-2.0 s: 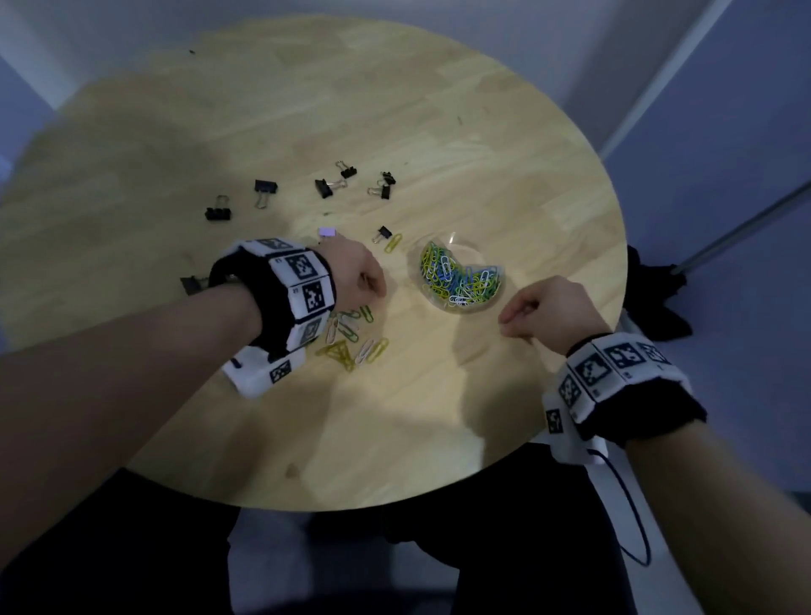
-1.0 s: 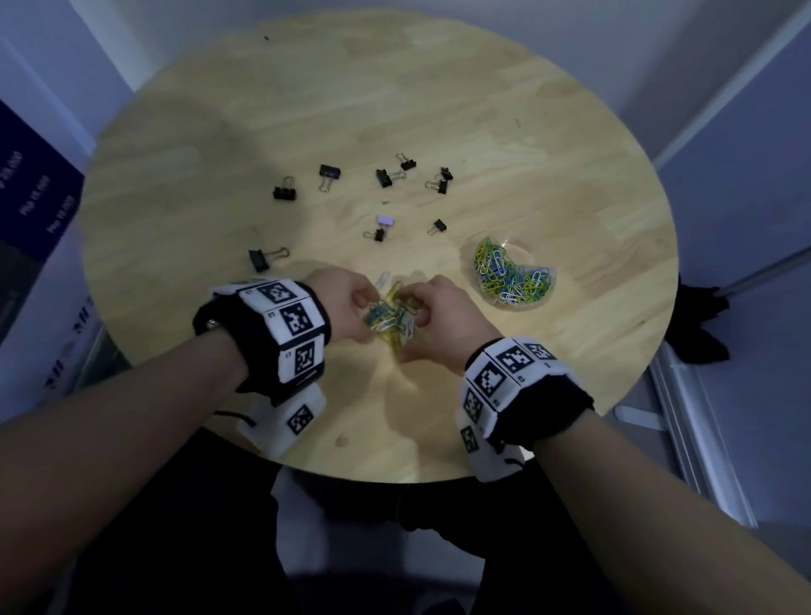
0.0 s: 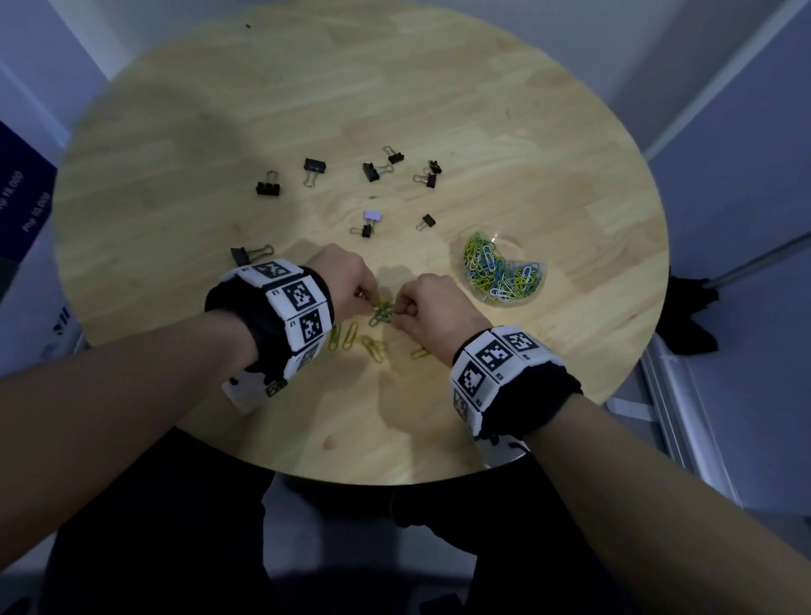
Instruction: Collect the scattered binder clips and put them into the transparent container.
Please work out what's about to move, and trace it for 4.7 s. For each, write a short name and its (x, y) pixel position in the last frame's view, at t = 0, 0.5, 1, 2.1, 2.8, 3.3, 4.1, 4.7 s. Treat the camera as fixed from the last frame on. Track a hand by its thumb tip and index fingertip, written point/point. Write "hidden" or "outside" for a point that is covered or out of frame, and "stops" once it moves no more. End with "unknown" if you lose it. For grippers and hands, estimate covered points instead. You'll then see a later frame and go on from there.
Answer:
bunch of colored paper clips: (381, 312) (383, 326) (383, 326) (383, 326) (375, 344) hidden hidden hidden
left hand: (378, 299)/(382, 292) (399, 261)/(392, 248) (492, 249)/(487, 236) (323, 374)/(309, 331) (370, 362)/(376, 297) unknown
right hand: (393, 312)/(398, 310) (487, 250)/(484, 252) (534, 271)/(539, 262) (398, 394)/(403, 331) (383, 378)/(385, 303) unknown

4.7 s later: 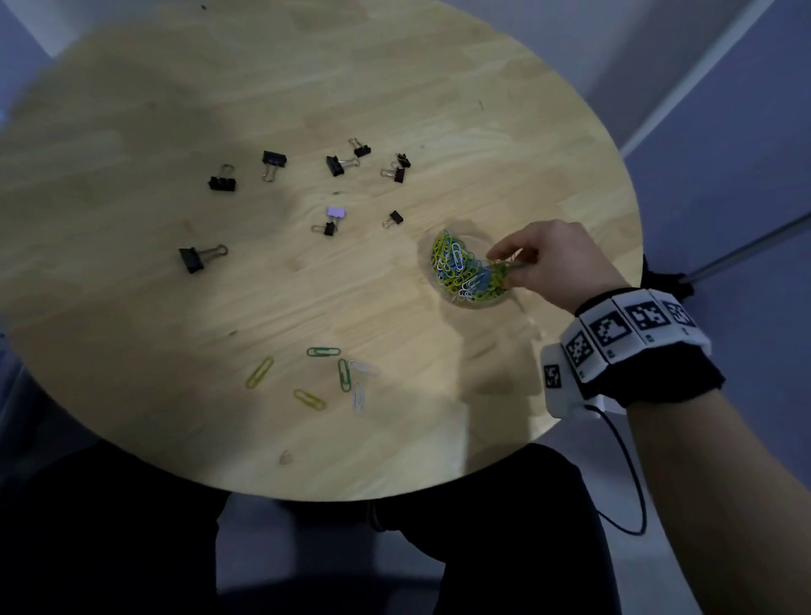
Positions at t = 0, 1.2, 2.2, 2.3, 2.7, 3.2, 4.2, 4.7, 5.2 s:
yellow paper clip: hidden (467, 322) (467, 322) (467, 322) (467, 322) (430, 330) (351, 346) (351, 346) hidden

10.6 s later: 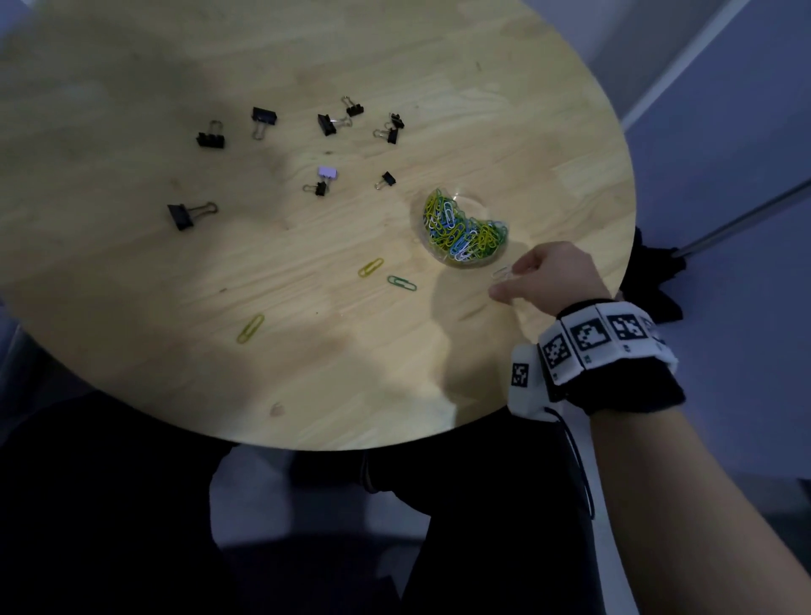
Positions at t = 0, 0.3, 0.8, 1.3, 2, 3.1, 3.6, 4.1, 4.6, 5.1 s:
yellow paper clip: (250, 328) (250, 328) (316, 307) (304, 305) (304, 305) hidden hidden hidden hidden hidden
yellow paper clip: (370, 268) (370, 268) (370, 268) (347, 272) (324, 277) hidden hidden hidden hidden hidden

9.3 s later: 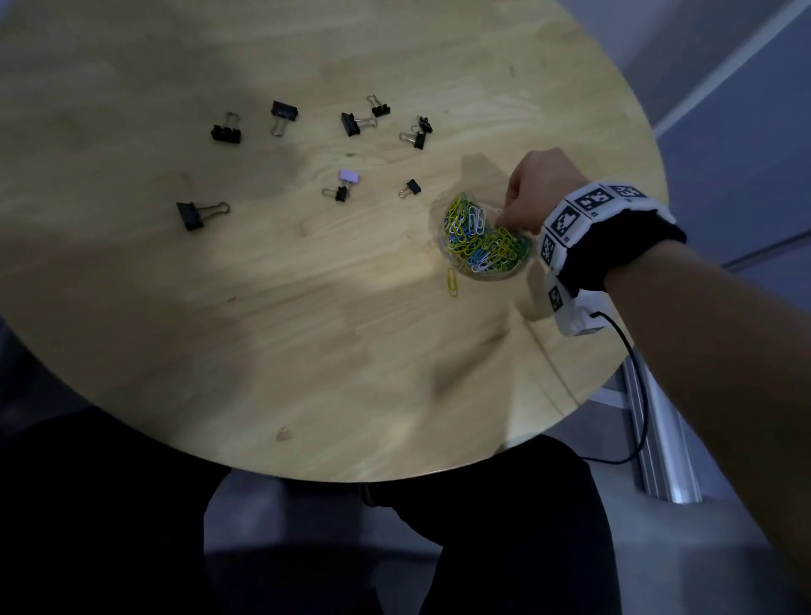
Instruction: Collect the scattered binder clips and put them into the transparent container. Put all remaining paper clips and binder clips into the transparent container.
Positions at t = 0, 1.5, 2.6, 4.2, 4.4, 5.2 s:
large black binder clip: (193, 216) (193, 216) (193, 216) (193, 216) (193, 216) (249, 164)

